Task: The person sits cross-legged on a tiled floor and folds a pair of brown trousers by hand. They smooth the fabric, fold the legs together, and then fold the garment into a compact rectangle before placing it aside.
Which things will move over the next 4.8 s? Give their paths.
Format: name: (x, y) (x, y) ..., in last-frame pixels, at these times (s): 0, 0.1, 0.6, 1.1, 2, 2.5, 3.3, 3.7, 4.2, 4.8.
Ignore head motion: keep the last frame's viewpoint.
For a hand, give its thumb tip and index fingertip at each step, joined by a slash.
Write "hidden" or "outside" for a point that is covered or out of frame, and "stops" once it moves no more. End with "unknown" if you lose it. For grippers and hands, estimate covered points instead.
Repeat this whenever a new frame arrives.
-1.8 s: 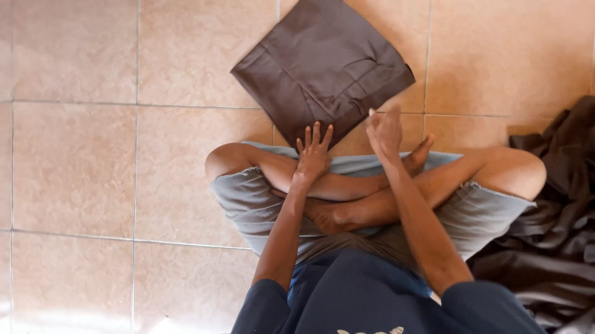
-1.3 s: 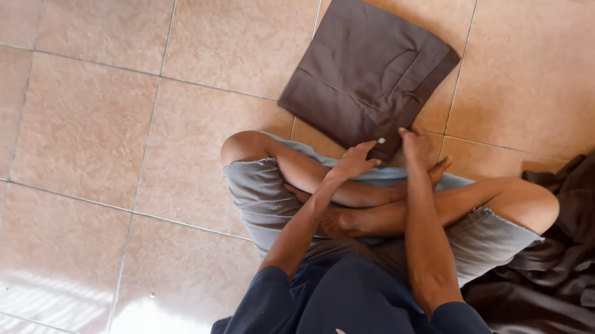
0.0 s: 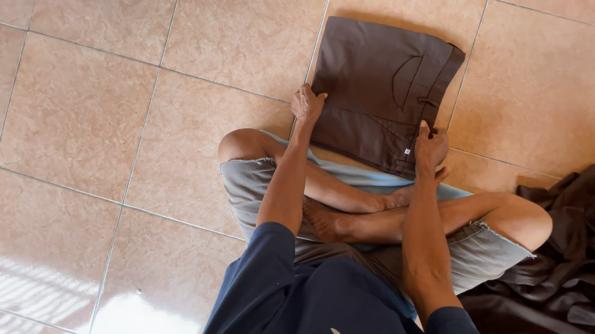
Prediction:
folded brown trousers with white tag: (381, 93) (381, 94) (379, 96) (199, 112) (43, 232) (91, 209) (154, 217) stops
left hand: (325, 94)/(310, 91) (325, 96)/(310, 91) (323, 92)/(315, 80) (180, 107)/(174, 109) (91, 263)/(93, 268) (142, 242)/(115, 260) (347, 124)/(336, 101) (582, 238)/outside outside outside
right hand: (423, 122)/(433, 130) (422, 120)/(434, 127) (430, 102)/(443, 96) (314, 44)/(318, 33) (118, 155)/(104, 140) (174, 176)/(159, 157) (425, 142)/(453, 124) outside outside outside

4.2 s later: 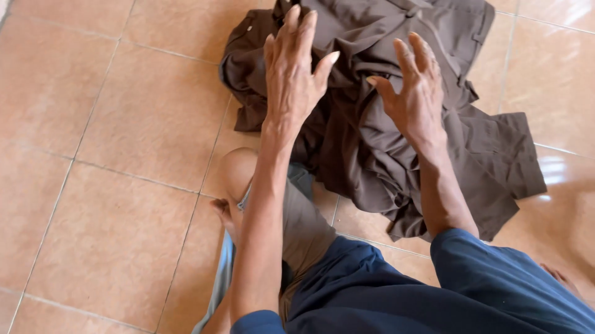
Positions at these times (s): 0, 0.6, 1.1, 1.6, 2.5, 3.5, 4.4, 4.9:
loose brown trousers: (381, 60) (381, 60) (382, 51) (344, 68) (97, 229) (152, 267) (144, 285) (146, 287)
left hand: (336, 51)/(315, 13) (394, 102)/(365, 43) (362, 77)/(364, 60) (315, 69)/(320, 44) outside (173, 279)/(156, 299) (146, 324)/outside outside
right hand: (372, 77)/(402, 39) (382, 127)/(435, 83) (368, 122)/(418, 75) (360, 89)/(372, 63) (93, 178)/(70, 179) (179, 225)/(175, 217) (192, 302)/(187, 306) (165, 248)/(175, 238)

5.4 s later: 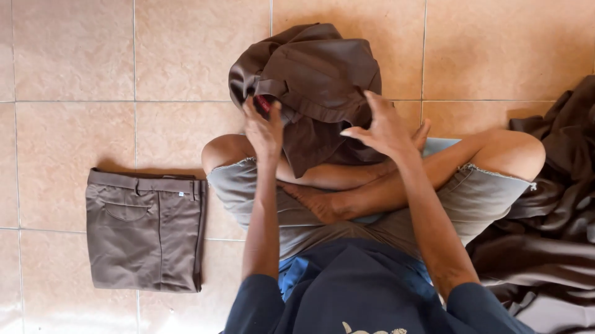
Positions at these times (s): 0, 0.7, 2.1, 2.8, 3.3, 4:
loose brown trousers: (309, 91) (330, 92) (336, 97) (332, 97) (336, 91) (345, 95)
left hand: (276, 103)/(252, 96) (330, 39)/(305, 15) (373, 113)/(352, 63) (305, 63)/(306, 62) (270, 54)/(272, 69) (321, 35)/(321, 37)
right hand: (341, 131)/(366, 90) (441, 85)/(457, 70) (402, 97)/(398, 85) (400, 97)/(407, 77) (415, 82)/(404, 70) (399, 129)/(427, 130)

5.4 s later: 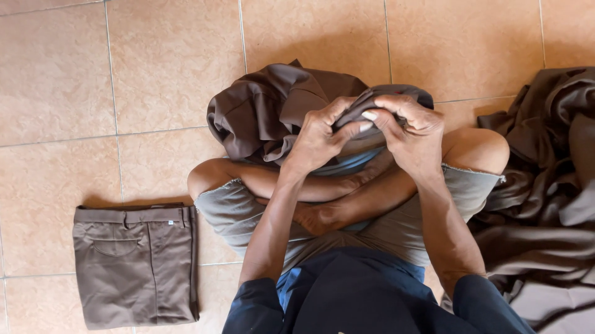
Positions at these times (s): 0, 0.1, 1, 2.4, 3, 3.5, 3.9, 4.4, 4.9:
loose brown trousers: (307, 111) (305, 110) (312, 64) (327, 85) (333, 83) (333, 80) (327, 89) stops
left hand: (369, 122)/(368, 99) (362, 110)/(362, 93) (197, 29)/(183, 22) (182, 130)/(182, 138) (179, 131)/(179, 137) (174, 132)/(173, 140) (176, 131)/(167, 137) (170, 132)/(165, 140) (173, 133)/(172, 141)
right hand: (367, 107)/(370, 100) (366, 96)/(366, 89) (378, 117)/(379, 122) (359, 97)/(354, 81) (379, 99)/(368, 86) (413, 103)/(406, 88) (382, 109)/(385, 101) (366, 112)/(365, 113) (373, 113)/(372, 114)

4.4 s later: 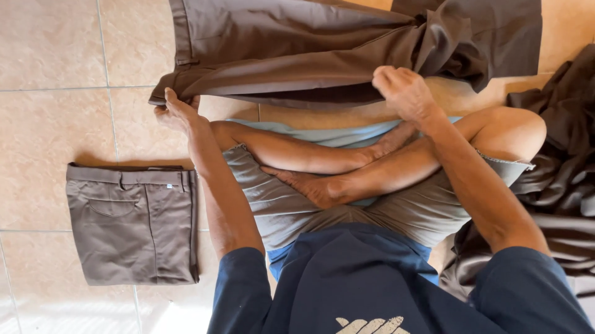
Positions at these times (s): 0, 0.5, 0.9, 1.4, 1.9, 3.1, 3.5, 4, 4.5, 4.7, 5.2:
loose brown trousers: (344, 51) (344, 50) (347, 44) (338, 52) (306, 45) (288, 0) (303, 54) (300, 56) (296, 64) (294, 60) (277, 61)
left hand: (165, 91)/(160, 100) (168, 93)/(167, 102) (171, 93)/(169, 100) (353, 71)/(340, 40) (223, 11)/outside (171, 39)/(168, 22) (220, 84)/(218, 82) (282, 65)/(265, 65) (272, 76)/(251, 59) (347, 92)/(313, 53) (378, 80)/(369, 62)
right hand: (382, 80)/(381, 82) (390, 82)/(390, 82) (411, 53)/(407, 58) (393, 42)/(392, 47) (343, 56)/(356, 49) (508, 19)/(481, 7) (370, 85)/(369, 85) (408, 62)/(414, 51) (422, 64)/(440, 58) (417, 39)/(429, 30) (388, 24)/(384, 28)

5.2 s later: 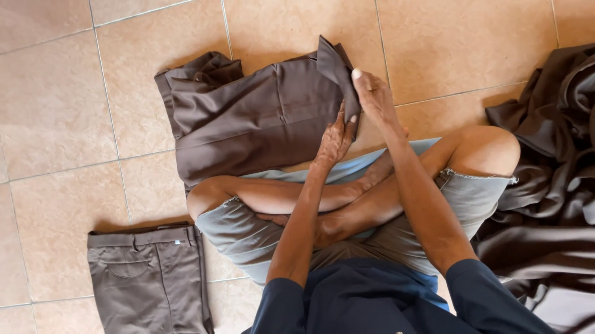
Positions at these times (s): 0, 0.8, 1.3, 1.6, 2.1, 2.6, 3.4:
loose brown trousers: (260, 116) (283, 113) (273, 111) (269, 114) (277, 112) (273, 114) (276, 108)
left hand: (356, 118)/(346, 102) (256, 118)/(242, 107) (253, 124)/(244, 108) (219, 97)/(212, 87) (365, 138)/(350, 114) (294, 154)/(279, 131) (290, 162)/(284, 148)
right hand: (352, 72)/(352, 73) (367, 99)/(373, 76) (357, 122)/(362, 103) (353, 98)/(361, 96) (366, 96)/(377, 89) (386, 91)/(397, 85) (389, 85)/(397, 91)

